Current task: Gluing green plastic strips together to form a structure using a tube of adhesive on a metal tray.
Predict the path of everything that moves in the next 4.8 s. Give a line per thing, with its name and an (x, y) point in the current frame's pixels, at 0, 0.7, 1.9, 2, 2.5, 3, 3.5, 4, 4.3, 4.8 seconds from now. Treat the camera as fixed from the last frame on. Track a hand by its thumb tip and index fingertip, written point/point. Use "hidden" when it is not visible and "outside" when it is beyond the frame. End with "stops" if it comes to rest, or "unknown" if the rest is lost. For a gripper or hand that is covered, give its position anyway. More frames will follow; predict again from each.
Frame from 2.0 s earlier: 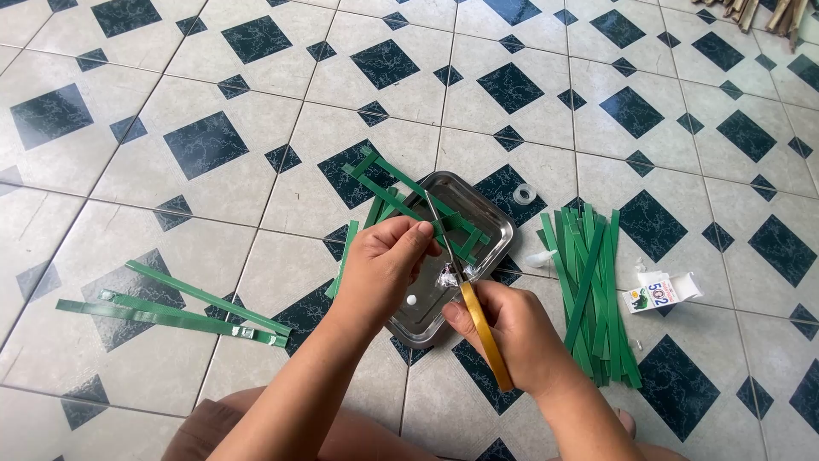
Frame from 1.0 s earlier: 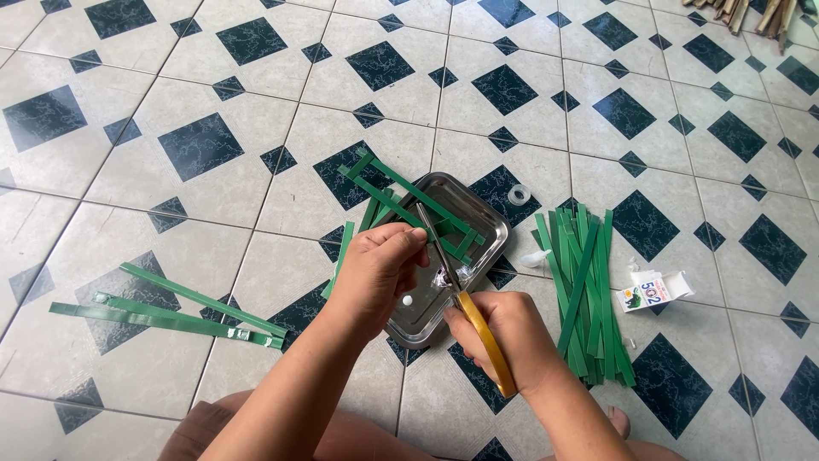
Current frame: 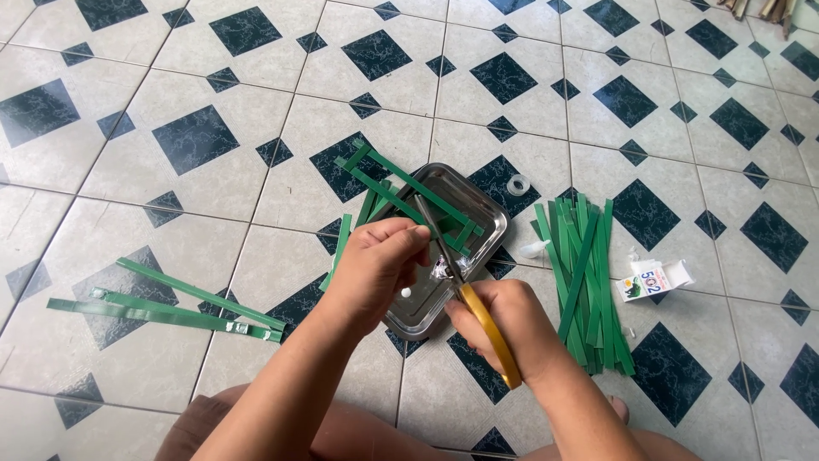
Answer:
yellow-handled scissors: (466, 291) (467, 293) (477, 286) (476, 286) (464, 295) (471, 291) (472, 294) (530, 241) (522, 254) (635, 245)
left hand: (427, 232)/(421, 260) (423, 231)/(415, 262) (442, 244)/(432, 277) (443, 246)/(433, 277) (421, 231)/(407, 264) (423, 233)/(409, 265) (428, 237)/(413, 268) (439, 230)/(446, 256) (433, 226)/(446, 248) (426, 223)/(443, 242)
right hand: (444, 306)/(465, 332) (442, 304)/(463, 335) (432, 300)/(451, 321) (432, 300)/(445, 321) (428, 303)/(463, 338) (432, 304)/(468, 337) (437, 302)/(467, 336) (483, 267)/(483, 283) (471, 279)/(468, 293) (539, 250)/(509, 266)

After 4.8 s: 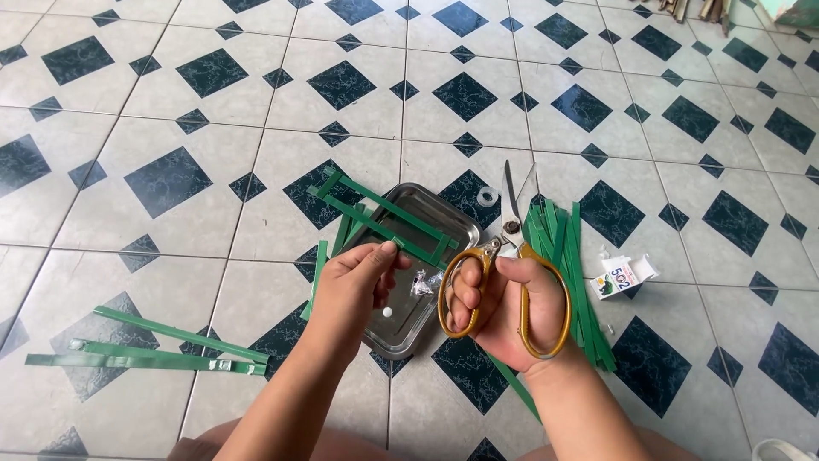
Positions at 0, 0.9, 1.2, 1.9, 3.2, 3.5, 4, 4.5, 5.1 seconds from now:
yellow-handled scissors: (509, 262) (514, 281) (493, 284) (490, 314) stops
long green plastic strip: (512, 380) (512, 380) (512, 380) (512, 380) (512, 380) (434, 332) (470, 410) (475, 391) (451, 353)
small green plastic piece: (398, 243) (400, 244) (395, 242) (401, 247) (390, 238) (391, 241) (381, 234) (375, 230) hidden
left hand: (391, 243)/(410, 260) (393, 245)/(403, 249) (390, 245)/(398, 248) (395, 250)/(403, 253) (386, 241)/(393, 241) (386, 243)/(395, 243) (374, 237)/(383, 236) (367, 233)/(376, 231) (376, 252)/(387, 243)
right hand: (498, 259)/(473, 277) (495, 291)/(524, 306) (491, 294)/(512, 305) (491, 280)/(480, 266) (514, 268)/(521, 253) (461, 325)/(470, 314) (468, 342)/(472, 335) (492, 345)/(501, 349) (491, 299)/(479, 290)

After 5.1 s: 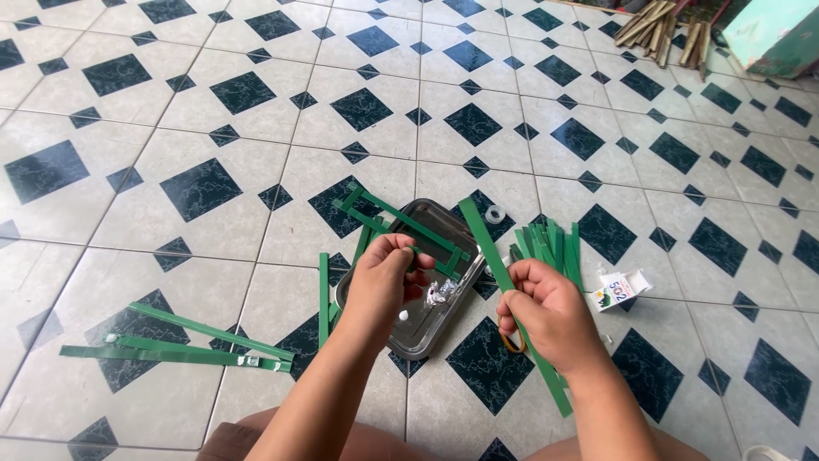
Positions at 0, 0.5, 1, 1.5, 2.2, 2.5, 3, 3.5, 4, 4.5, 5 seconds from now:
long green plastic strip: (514, 305) (487, 255) (467, 259) (466, 357) (486, 391) stops
long green plastic strip: (324, 301) (324, 301) (324, 301) (324, 301) (337, 331) (334, 321) (411, 250) (428, 234) (416, 234) (414, 235) (420, 253)
left hand: (410, 253)/(419, 246) (421, 242)/(426, 227) (412, 237)/(424, 244) (347, 266)/(334, 277) (323, 334)/(317, 334) (320, 320)/(314, 317) (401, 269)/(388, 281) (438, 258)/(443, 264) (410, 251)/(428, 250) (407, 247)/(422, 239) (388, 240)/(407, 239)
right hand: (510, 297)/(499, 290) (487, 283)/(475, 268) (477, 285)/(458, 272) (473, 364)/(472, 349) (465, 341)/(466, 332) (465, 331)/(465, 324) (433, 339)/(424, 334) (468, 299)/(433, 322) (473, 300)/(451, 314) (477, 309)/(451, 311) (470, 319)/(452, 327)

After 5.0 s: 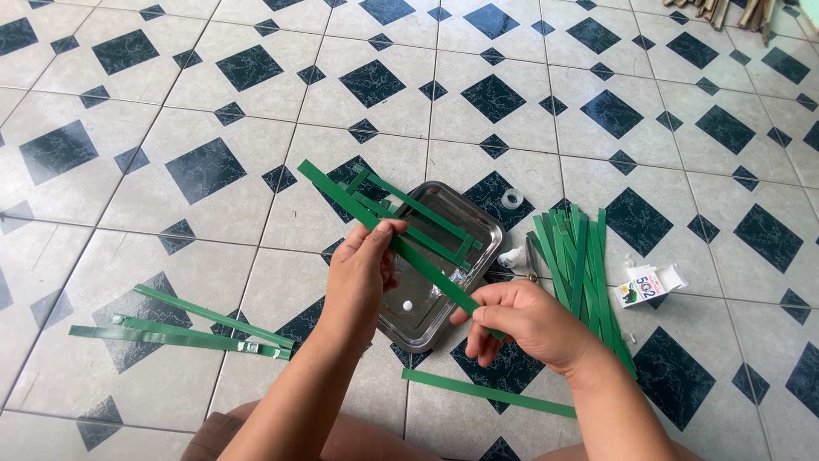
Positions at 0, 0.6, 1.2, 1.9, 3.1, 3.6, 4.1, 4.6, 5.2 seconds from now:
long green plastic strip: (401, 248) (467, 277) (459, 290) (406, 329) (423, 364) (426, 361) (440, 358) (427, 357) (418, 367)
left hand: (383, 227)/(405, 226) (399, 264)/(413, 228) (398, 239)/(417, 230) (426, 245)/(439, 269) (463, 281)/(477, 307) (465, 282)/(472, 311) (477, 289)/(480, 317) (466, 278)/(469, 308) (458, 281)/(468, 309)
right hand: (471, 315)/(451, 322) (470, 301)/(457, 307) (463, 293)/(450, 305) (524, 274)/(522, 263) (477, 274)/(477, 289) (484, 275)/(480, 282) (492, 279)/(485, 279) (490, 297)/(498, 319) (562, 249)/(554, 245)

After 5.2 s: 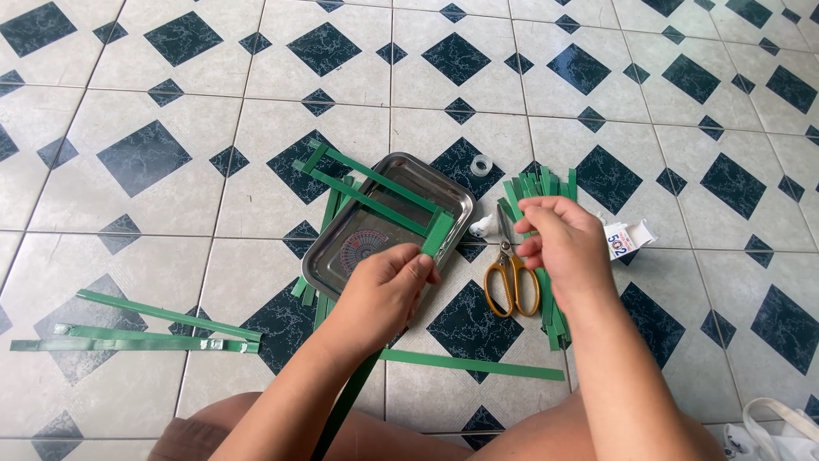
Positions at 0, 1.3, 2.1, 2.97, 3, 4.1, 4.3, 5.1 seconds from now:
white glue tube: (484, 227) (511, 230) (527, 264) (498, 243) (499, 244) (489, 222) (486, 220) (485, 216)
long green plastic strip: (375, 352) (374, 335) stops
left hand: (422, 255)/(434, 283) (408, 234)/(423, 266) (413, 236)/(426, 270) (414, 235)/(432, 264) (415, 235)/(432, 263) (415, 235)/(438, 255) (405, 251)/(438, 256) (408, 253)/(436, 256)
right hand: (530, 211)/(522, 208) (487, 245)/(504, 212) (487, 283)/(505, 229) (487, 257)/(500, 230) (486, 258)/(500, 229) (479, 242)/(487, 216) (479, 240)/(484, 214) (487, 230)/(488, 210)

